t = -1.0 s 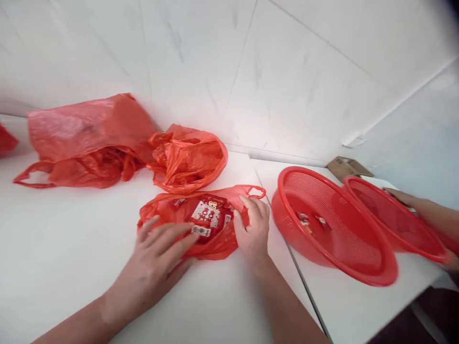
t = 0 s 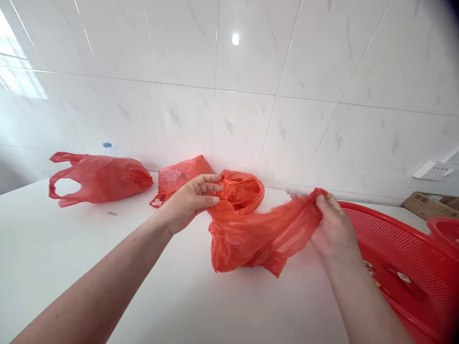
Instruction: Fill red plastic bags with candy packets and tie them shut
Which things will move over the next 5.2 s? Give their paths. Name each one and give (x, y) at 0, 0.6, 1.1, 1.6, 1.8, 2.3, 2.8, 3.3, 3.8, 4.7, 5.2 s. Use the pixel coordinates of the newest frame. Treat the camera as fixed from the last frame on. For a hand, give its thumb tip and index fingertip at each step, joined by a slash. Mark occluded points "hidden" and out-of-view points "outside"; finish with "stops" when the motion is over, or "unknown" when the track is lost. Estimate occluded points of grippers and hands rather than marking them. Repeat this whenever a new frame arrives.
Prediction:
red plastic bag: (255, 237) (268, 251) (268, 252) (269, 249) (268, 246) (265, 252) (272, 257) (271, 262) (144, 229) (95, 231) (95, 231)
red plastic bag: hidden hidden hidden hidden hidden hidden hidden hidden hidden (246, 210) (276, 207)
left hand: (221, 198)/(221, 181) (224, 215)/(239, 213) (281, 200)/(292, 190) (274, 215)/(275, 219) (266, 209)/(265, 213) (265, 214)/(264, 219) (258, 254)/(253, 260) (254, 274)/(271, 245) (124, 232)/(140, 225) (240, 218)/(250, 218) (238, 208)/(242, 194)
right hand: (319, 194)/(316, 198) (321, 188)/(309, 204) (275, 210)/(266, 208) (285, 198)/(275, 211) (290, 199)/(269, 203) (275, 216)/(265, 207) (279, 214)/(272, 212) (268, 221)/(269, 230) (269, 222)/(266, 226) (246, 220)/(249, 203) (287, 204)/(280, 202)

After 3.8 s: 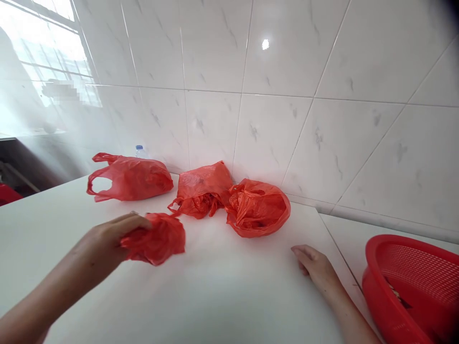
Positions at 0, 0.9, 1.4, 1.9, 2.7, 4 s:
red plastic bag: (156, 239) (112, 234) stops
red plastic bag: hidden (267, 231) (307, 233) (309, 296) (276, 306) (287, 306)
left hand: (136, 241)/(152, 235) (260, 241)/(272, 244) (257, 224)/(263, 209) (294, 295)/(286, 244) (256, 267)/(249, 266) (252, 292)/(260, 297)
right hand: (295, 249)/(291, 252) (267, 242)/(271, 222) (324, 234)/(313, 228) (329, 270)/(329, 294) outside/(299, 337) (336, 340)/(301, 285)

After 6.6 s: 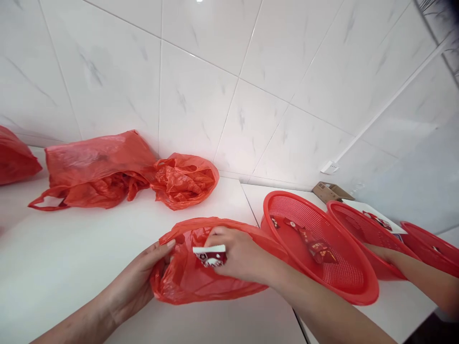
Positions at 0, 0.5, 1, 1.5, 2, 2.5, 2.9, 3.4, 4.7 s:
red plastic bag: (208, 266) (217, 260) (218, 256) (207, 260) (217, 254) (220, 255) (214, 258) (224, 257) (194, 240)
bunch of red, white and gold candy packets: hidden (213, 245) (213, 245) (213, 245) (213, 245) (213, 245) (213, 245) (217, 242) (175, 230)
small dark red candy packet: hidden hidden (274, 220) (254, 243) (229, 274) (229, 274) (229, 274) hidden hidden
small red and white candy packet: hidden hidden hidden (274, 222) (274, 222) (272, 218) (239, 242) hidden (181, 252)
left hand: (179, 243)/(188, 242) (180, 245)/(190, 238) (178, 244)/(187, 240) (179, 247)/(189, 231) (176, 245)/(185, 226) (175, 248)/(187, 226) (174, 248)/(187, 225) (174, 228)/(182, 205) (141, 247)/(120, 201)

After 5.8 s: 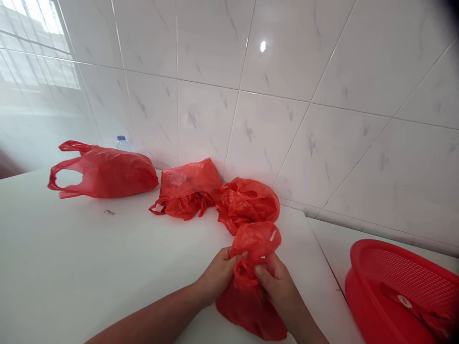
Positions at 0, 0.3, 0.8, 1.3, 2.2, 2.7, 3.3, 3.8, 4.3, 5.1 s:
red plastic bag: (251, 287) (264, 292) (263, 296) (263, 297) (279, 269) (244, 289) (131, 240) stops
red plastic bag: hidden hidden hidden hidden hidden hidden hidden hidden (264, 211) (262, 256)
left hand: (251, 254)/(253, 269) (254, 275)/(251, 243) (249, 253)/(249, 263) (254, 265)/(247, 275) (251, 284)/(252, 281) (238, 285)/(243, 273) (183, 231)/(190, 203) (270, 210)/(268, 203) (264, 213)/(264, 216) (244, 243)/(237, 245)
right hand: (257, 264)/(247, 253) (264, 253)/(265, 272) (282, 258)/(259, 264) (267, 263)/(263, 258) (299, 250)/(293, 247) (264, 261)/(257, 259) (261, 265)/(255, 269) (264, 267)/(256, 268) (262, 262)/(262, 232) (280, 260)/(282, 260)

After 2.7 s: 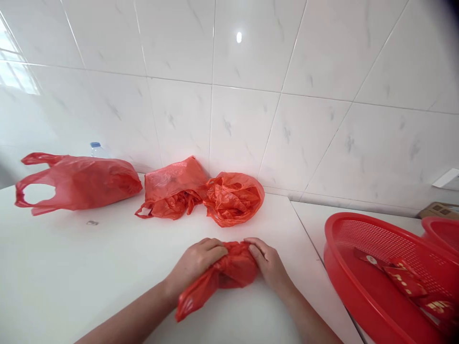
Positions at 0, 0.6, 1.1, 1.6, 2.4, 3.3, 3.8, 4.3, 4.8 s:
red plastic bag: (226, 270) (109, 245) stops
red plastic bag: hidden hidden hidden (246, 200) (248, 242) (242, 228) (241, 240) (239, 235) (236, 240)
left hand: (225, 270)/(230, 259) (168, 229)/(173, 202) (253, 199)/(252, 193) (246, 202)/(247, 205) (230, 232)/(224, 235) (208, 222)/(204, 222) (233, 246)/(247, 235) (225, 242)/(233, 244) (222, 239)/(225, 246)
right hand: (250, 245)/(244, 245) (248, 250)/(243, 254) (251, 251)/(244, 253) (249, 247)/(245, 220) (264, 242)/(266, 242) (283, 241)/(281, 239) (278, 243)/(273, 239) (267, 242)/(269, 230) (251, 253)/(253, 258)

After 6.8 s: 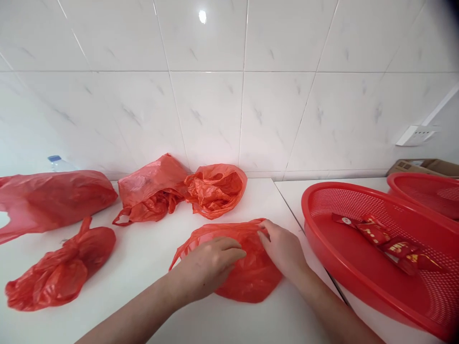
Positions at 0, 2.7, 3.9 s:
red plastic bag: (240, 263) (231, 274) (225, 272)

